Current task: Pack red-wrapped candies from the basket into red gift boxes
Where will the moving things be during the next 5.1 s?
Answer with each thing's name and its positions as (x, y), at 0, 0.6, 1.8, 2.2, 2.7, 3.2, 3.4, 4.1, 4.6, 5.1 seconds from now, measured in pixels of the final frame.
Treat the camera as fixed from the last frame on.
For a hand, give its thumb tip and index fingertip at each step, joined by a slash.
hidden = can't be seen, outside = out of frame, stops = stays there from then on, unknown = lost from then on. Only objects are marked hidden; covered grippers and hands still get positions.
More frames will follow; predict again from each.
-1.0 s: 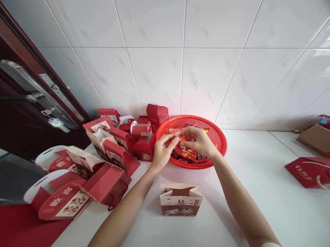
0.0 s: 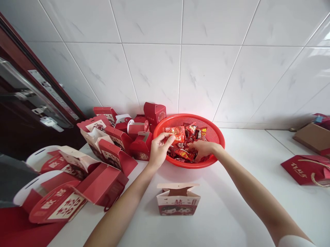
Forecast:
right hand: (196, 162)/(191, 155) (185, 154)/(194, 153) (191, 129)/(192, 129) (191, 134)/(192, 127) (182, 136)/(182, 131) (180, 135)/(180, 130) (180, 135)/(180, 130) (191, 128)/(190, 126) (195, 152)/(191, 154) (192, 159)/(184, 153)

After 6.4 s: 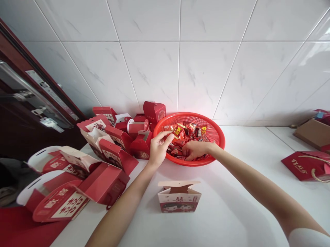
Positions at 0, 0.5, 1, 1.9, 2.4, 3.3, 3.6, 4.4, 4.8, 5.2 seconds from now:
left hand: (175, 134)/(174, 132) (174, 134)/(174, 132) (175, 134)/(174, 132) (173, 134)/(172, 131) (176, 135)/(174, 132) (175, 135)/(173, 132) (175, 135)/(174, 132) (169, 130)/(166, 130) stops
right hand: (187, 160)/(187, 159) (180, 149)/(179, 146) (185, 140)/(182, 138) (184, 141)/(183, 141) (194, 138)/(193, 137) (197, 139)/(192, 139) (202, 142)/(199, 146) (177, 155)/(169, 150) (182, 149)/(186, 149) (183, 149)/(190, 148)

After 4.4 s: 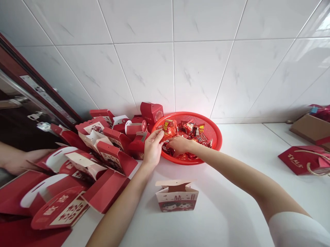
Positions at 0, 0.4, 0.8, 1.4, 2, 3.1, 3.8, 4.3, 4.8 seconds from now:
gift box with cartoon wedding couple: (177, 197) (177, 197) (177, 197) (177, 197) (177, 197) (182, 192) (184, 193) (182, 198) (181, 197)
bunch of red and orange candy packets: (169, 128) (169, 129) (169, 129) (171, 129) (179, 165) (185, 232) (179, 217) (182, 187) (182, 177)
dark red wrapped candy: hidden hidden hidden (189, 128) (198, 160) hidden hidden (209, 192) (209, 179)
left hand: (166, 131)/(163, 131) (166, 131)/(164, 131) (166, 131)/(164, 131) (169, 133)/(167, 131) (172, 172)/(177, 175) (178, 231)/(180, 245) (173, 221)/(172, 231) (181, 178)/(170, 190) (180, 169)/(176, 180)
right hand: (175, 155)/(168, 151) (181, 148)/(184, 148) (182, 149)/(188, 147) (186, 134)/(189, 130) (193, 152)/(187, 154) (190, 186)/(183, 197) (195, 192)/(176, 196) (196, 200)/(193, 197) (189, 178)/(204, 183)

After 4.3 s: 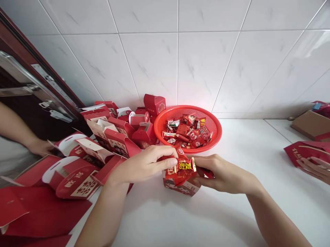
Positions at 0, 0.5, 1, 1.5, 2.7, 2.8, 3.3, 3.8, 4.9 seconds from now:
gift box with cartoon wedding couple: (180, 180) (180, 180) (183, 178) (182, 179) (184, 187) (184, 187) (184, 191) (181, 189) (184, 169)
bunch of red and orange candy packets: (181, 168) (182, 160) (172, 163) (174, 166) (180, 183) (180, 184) (182, 183) (182, 167) (182, 167)
dark red wrapped candy: (206, 174) (206, 163) (207, 169) (201, 171) (206, 184) (206, 184) (200, 178) (196, 182) (214, 146)
left hand: (180, 160)/(170, 170) (180, 152)/(176, 163) (170, 156)/(158, 165) (172, 160)/(159, 171) (176, 172)/(167, 184) (179, 172)/(171, 185) (185, 167)/(184, 169) (164, 180)/(169, 181) (177, 172)/(191, 156)
right hand: (193, 181)/(191, 178) (188, 161)/(201, 166) (197, 169)/(185, 171) (196, 169)/(192, 176) (193, 181)/(182, 184) (192, 180)/(184, 185) (183, 177)/(182, 182) (182, 182)/(170, 185) (201, 146)/(194, 147)

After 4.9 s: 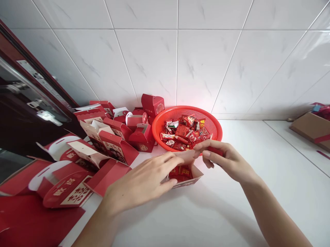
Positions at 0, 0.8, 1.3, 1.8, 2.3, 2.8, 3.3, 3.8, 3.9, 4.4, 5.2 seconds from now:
gift box with cartoon wedding couple: (183, 173) (185, 179) (185, 179) (185, 178) (183, 184) (180, 183) (183, 176) (181, 178) (180, 179) (182, 177) (189, 179)
left hand: (177, 178)/(191, 161) (172, 186)/(189, 172) (173, 186)/(190, 173) (174, 185)/(192, 170) (182, 191)/(182, 179) (178, 188)/(190, 151) (172, 178)/(186, 150) (171, 177)/(175, 155) (173, 173)/(173, 163) (173, 153)/(175, 158) (182, 148)/(179, 139)
right hand: (202, 151)/(195, 152) (202, 142)/(196, 141) (203, 136)/(201, 137) (196, 126)/(186, 123) (192, 177)/(182, 182) (181, 178)/(179, 189) (203, 166)/(202, 172) (195, 178)/(192, 163) (193, 174)/(193, 168) (191, 157)/(197, 165) (203, 151)/(197, 138)

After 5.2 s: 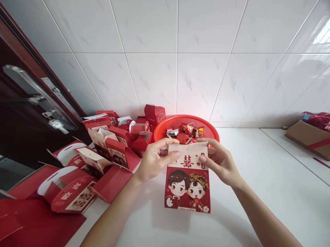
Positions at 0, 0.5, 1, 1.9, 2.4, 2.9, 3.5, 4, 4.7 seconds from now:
gift box with cartoon wedding couple: (188, 178) (190, 184) (191, 177) hidden hidden (316, 189) stops
red gift box with cord handles: (112, 183) (112, 183) (112, 183) (112, 183) (112, 183) (115, 193) (170, 195) (185, 189) (182, 189)
left hand: (182, 153)/(179, 145) (187, 160)/(181, 151) (182, 151)/(183, 146) (192, 168)/(191, 175) (186, 170)/(188, 174) (117, 172)/(116, 167) (164, 170)/(169, 175) (180, 164)/(180, 165) (169, 179)/(184, 170)
right hand: (200, 155)/(195, 144) (199, 156)/(199, 156) (199, 151)/(196, 154) unknown

